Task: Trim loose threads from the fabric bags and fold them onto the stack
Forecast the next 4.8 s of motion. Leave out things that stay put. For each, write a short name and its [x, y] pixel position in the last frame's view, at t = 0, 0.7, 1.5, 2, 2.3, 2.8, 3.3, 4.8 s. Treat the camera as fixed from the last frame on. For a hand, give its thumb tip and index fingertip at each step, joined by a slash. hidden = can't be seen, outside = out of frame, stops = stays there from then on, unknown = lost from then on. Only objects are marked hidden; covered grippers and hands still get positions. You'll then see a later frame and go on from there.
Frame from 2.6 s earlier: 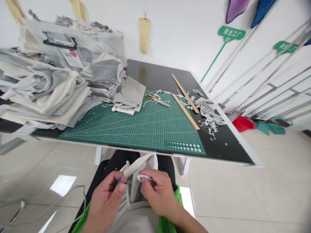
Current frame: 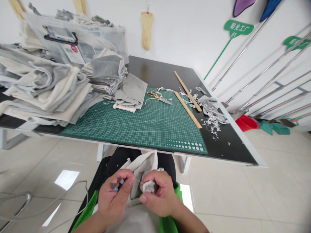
grey and cream fabric bag: [137, 189] [140, 183] [139, 180] [138, 181] [138, 181] [138, 182] [137, 181] [137, 178]
blue thread snips: [121, 183] [133, 191] [136, 194] [136, 194] [136, 194] [134, 196] [132, 197] [132, 204]
left hand: [131, 178]/[131, 183] [127, 195]/[132, 193] [133, 193]/[132, 206] [134, 196]/[133, 207] [132, 196]/[132, 208] [133, 199]/[131, 209] [133, 199]/[131, 210] [143, 209]/[145, 199]
right hand: [141, 195]/[143, 189] [148, 184]/[146, 189] [146, 187]/[143, 190] [146, 191]/[142, 193] [145, 193]/[140, 194] [144, 193]/[140, 195] [144, 194]/[139, 195] [144, 207]/[136, 194]

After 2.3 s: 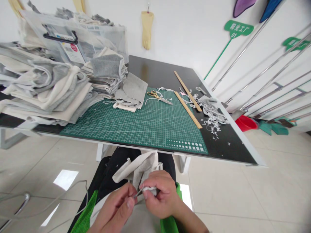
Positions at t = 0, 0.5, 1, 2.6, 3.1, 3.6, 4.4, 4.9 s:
grey and cream fabric bag: [138, 181] [138, 182] [138, 182] [138, 178] [139, 179] [140, 177] [145, 187] [146, 192]
blue thread snips: [137, 195] [135, 196] [132, 198] [132, 205] [129, 138] [130, 120] [127, 120] [127, 120]
left hand: [133, 197]/[132, 208] [133, 199]/[132, 209] [133, 200]/[132, 210] [143, 209]/[146, 199] [130, 142]/[126, 139] [133, 121]/[129, 121] [151, 161]/[155, 154] [147, 165]/[151, 161]
right hand: [145, 193]/[141, 195] [145, 193]/[140, 195] [145, 194]/[139, 195] [145, 207]/[137, 194] [152, 188]/[146, 181] [152, 187]/[148, 182] unknown

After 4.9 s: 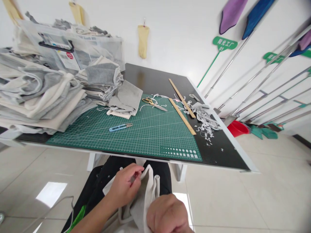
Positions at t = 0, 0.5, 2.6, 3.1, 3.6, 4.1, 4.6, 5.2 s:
grey and cream fabric bag: [137, 206] [140, 206] [113, 203] [123, 194] [136, 190] [138, 199] [140, 207] [138, 207]
left hand: [140, 175]/[144, 171] [132, 174]/[134, 173] unknown

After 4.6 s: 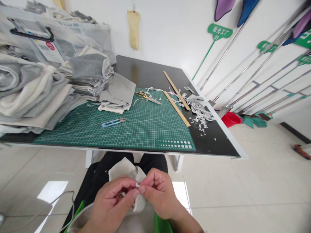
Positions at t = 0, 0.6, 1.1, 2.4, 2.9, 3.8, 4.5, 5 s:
grey and cream fabric bag: [134, 197] [132, 197] [129, 200] [120, 193] [123, 186] [122, 186] [128, 190] [129, 190]
blue thread snips: [113, 122] [113, 122] [113, 122] [113, 122] [114, 121] [120, 142] [126, 173] [126, 179]
left hand: [137, 189]/[139, 191] [130, 186]/[129, 197] [130, 183]/[126, 196] [115, 141]/[113, 134] [114, 123]/[110, 119] [119, 146]/[122, 142] [124, 181]/[129, 174] [126, 186]/[131, 179]
right hand: [139, 188]/[144, 189] [132, 199]/[134, 188] [136, 190]/[130, 191] [136, 178]/[134, 190] [136, 176]/[134, 187] [138, 172]/[137, 186] stops

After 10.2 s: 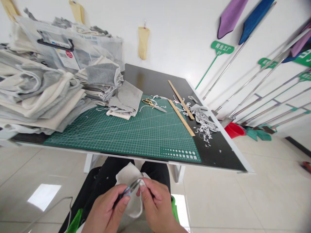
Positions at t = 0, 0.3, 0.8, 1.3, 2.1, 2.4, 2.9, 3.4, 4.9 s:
left hand: [128, 199]/[130, 191] [128, 198]/[130, 192] [127, 198]/[129, 192] [127, 198]/[130, 190] [127, 199]/[129, 191] [127, 199]/[130, 190] [127, 198]/[129, 196] [125, 196]/[131, 197] [129, 197]/[128, 206]

